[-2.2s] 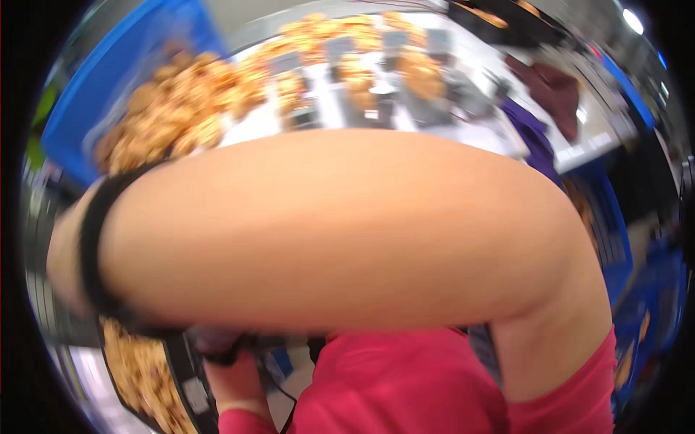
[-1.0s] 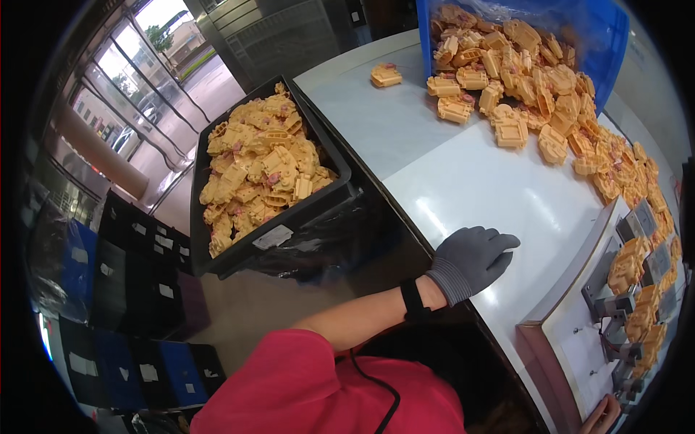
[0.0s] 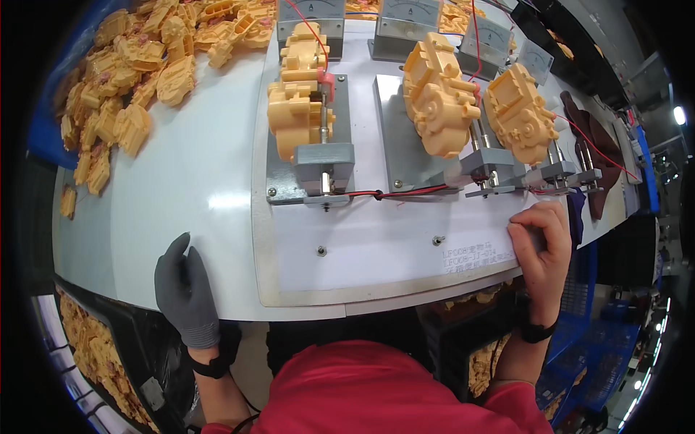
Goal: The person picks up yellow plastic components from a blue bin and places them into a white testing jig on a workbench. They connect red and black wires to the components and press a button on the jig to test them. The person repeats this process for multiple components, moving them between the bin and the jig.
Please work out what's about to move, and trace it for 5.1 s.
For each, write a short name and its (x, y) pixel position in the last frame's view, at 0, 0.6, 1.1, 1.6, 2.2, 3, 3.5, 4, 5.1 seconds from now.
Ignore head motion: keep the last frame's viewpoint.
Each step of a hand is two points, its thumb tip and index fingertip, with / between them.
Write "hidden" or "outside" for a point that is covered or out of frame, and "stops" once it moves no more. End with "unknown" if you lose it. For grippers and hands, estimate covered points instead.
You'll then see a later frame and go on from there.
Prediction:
left hand: (189, 256)/(184, 238) (186, 254)/(179, 236) (187, 253)/(179, 234) (189, 253)/(183, 233) (195, 256)/(193, 237) (315, 240)/(310, 225) (317, 243)/(313, 230) stops
right hand: (513, 228)/(520, 221) (510, 232)/(517, 214) (515, 230)/(516, 212) (515, 227)/(519, 217) (515, 225)/(520, 215) (507, 239)/(512, 227) (438, 236)/(443, 231) (441, 238)/(445, 230) (469, 238)/(472, 227)

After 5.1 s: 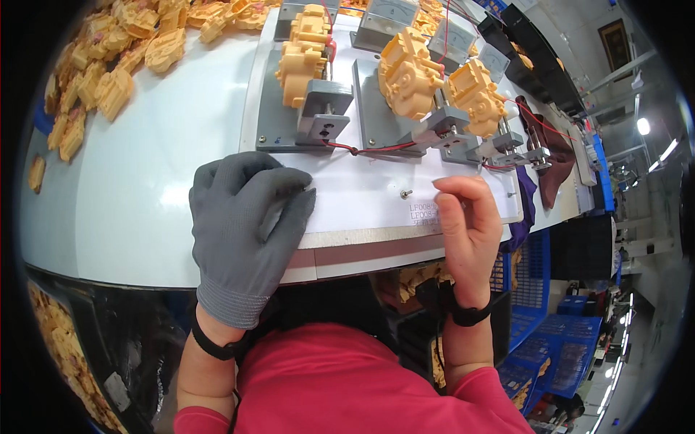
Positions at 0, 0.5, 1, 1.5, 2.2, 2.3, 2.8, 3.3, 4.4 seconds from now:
left hand: (294, 197)/(291, 183) (252, 213)/(254, 192) (241, 220)/(238, 187) (241, 219)/(239, 195) (289, 222)/(292, 202) (287, 221)/(289, 201) (295, 202)/(294, 189) (304, 194)/(300, 179) (272, 138)/(269, 102)
right hand: (431, 196)/(433, 186) (412, 193)/(417, 190) (409, 196)/(420, 198) (408, 201)/(418, 201) (460, 201)/(450, 174) (457, 202)/(452, 172) (445, 188)/(448, 154) (446, 176)/(446, 150) (353, 174)/(369, 119)

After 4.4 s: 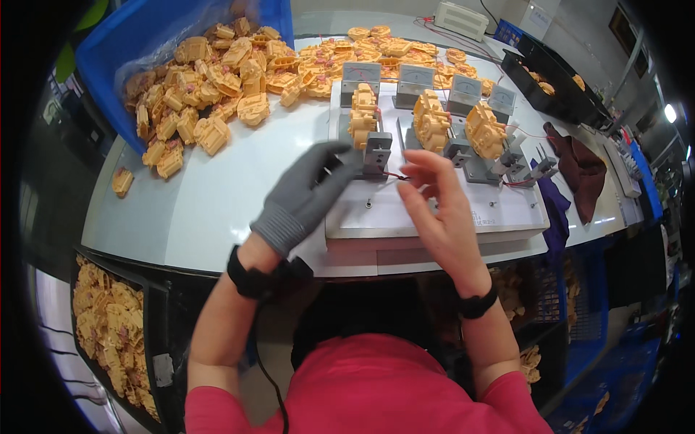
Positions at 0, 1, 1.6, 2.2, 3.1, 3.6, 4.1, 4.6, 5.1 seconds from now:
yellow plastic gearbox: (363, 115) (103, 223) hidden hidden hidden hidden hidden hidden hidden
left hand: (350, 169)/(347, 148) (107, 206)/(106, 198) (123, 227)/(113, 211) (327, 224)/(340, 203) (321, 239)/(340, 219) (320, 230)/(336, 215) stops
right hand: (402, 189)/(408, 154) (390, 171)/(391, 145) (404, 173)/(409, 141) (453, 214)/(455, 204) (442, 218)/(444, 206) (441, 214)/(443, 206) stops

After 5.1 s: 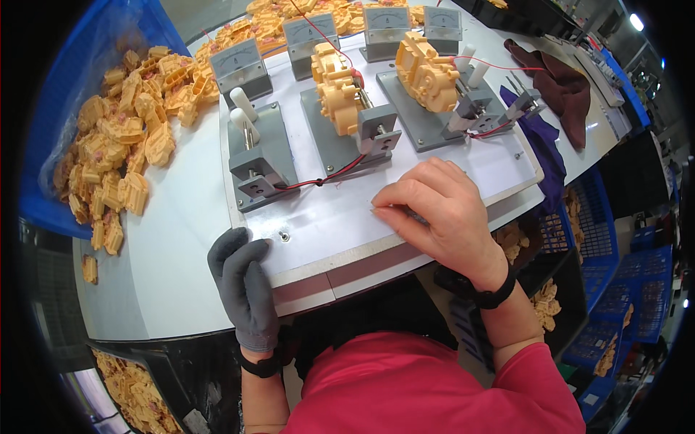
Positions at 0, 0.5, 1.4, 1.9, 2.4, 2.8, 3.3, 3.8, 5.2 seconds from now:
left hand: (251, 267)/(261, 245) (197, 197)/(181, 148) (308, 114)/(347, 62) (260, 86)/(301, 33) (251, 96)/(292, 40) (242, 105)/(285, 47) (244, 106)/(287, 49) (242, 109)/(289, 49) (269, 101)/(311, 44)
right hand: (383, 211)/(389, 203) (386, 194)/(413, 132) (362, 185)/(374, 118) (377, 170)/(399, 141) (371, 174)/(388, 149) (371, 200)/(381, 194) (368, 195)/(377, 190) (370, 195)/(381, 191) (380, 190)/(386, 165)

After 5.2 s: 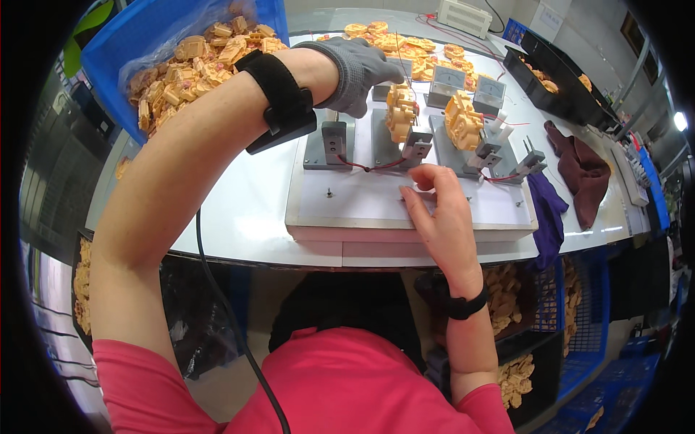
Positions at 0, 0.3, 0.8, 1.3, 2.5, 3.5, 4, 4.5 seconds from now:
yellow plastic gearbox: (401, 113) (401, 113) (401, 98) (401, 80) hidden hidden hidden hidden
left hand: (351, 105)/(392, 78) (356, 106)/(398, 81) (390, 134)/(411, 120) (381, 97)/(422, 76) (240, 214)/(236, 188) (260, 228)/(241, 205) (260, 232)/(248, 211) (262, 237)/(256, 218)
right hand: (406, 192)/(416, 175) (414, 183)/(432, 156) (406, 165)/(418, 147) (388, 162)/(406, 142) (549, 326)/(551, 322) (464, 204)/(468, 204) (464, 211)/(469, 206) (471, 210)/(472, 206)

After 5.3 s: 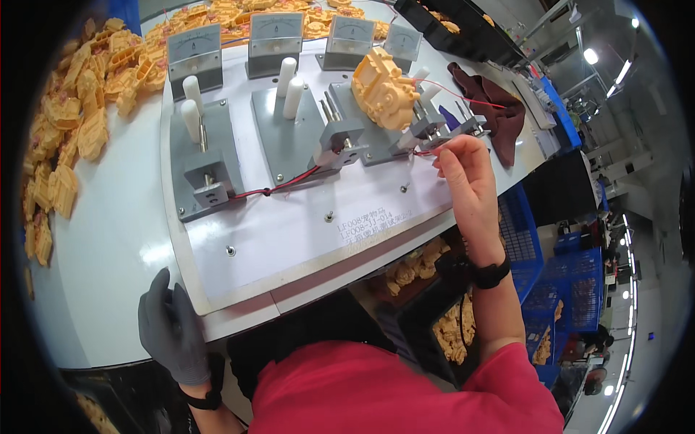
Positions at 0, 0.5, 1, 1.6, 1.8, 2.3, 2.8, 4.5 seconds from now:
right hand: (443, 157)/(444, 143) (460, 85)/(452, 54) (390, 98)/(390, 43) (472, 196)/(466, 179) (425, 197)/(422, 186) (420, 190)/(419, 182) (418, 92)/(429, 87) (385, 94)/(410, 98)

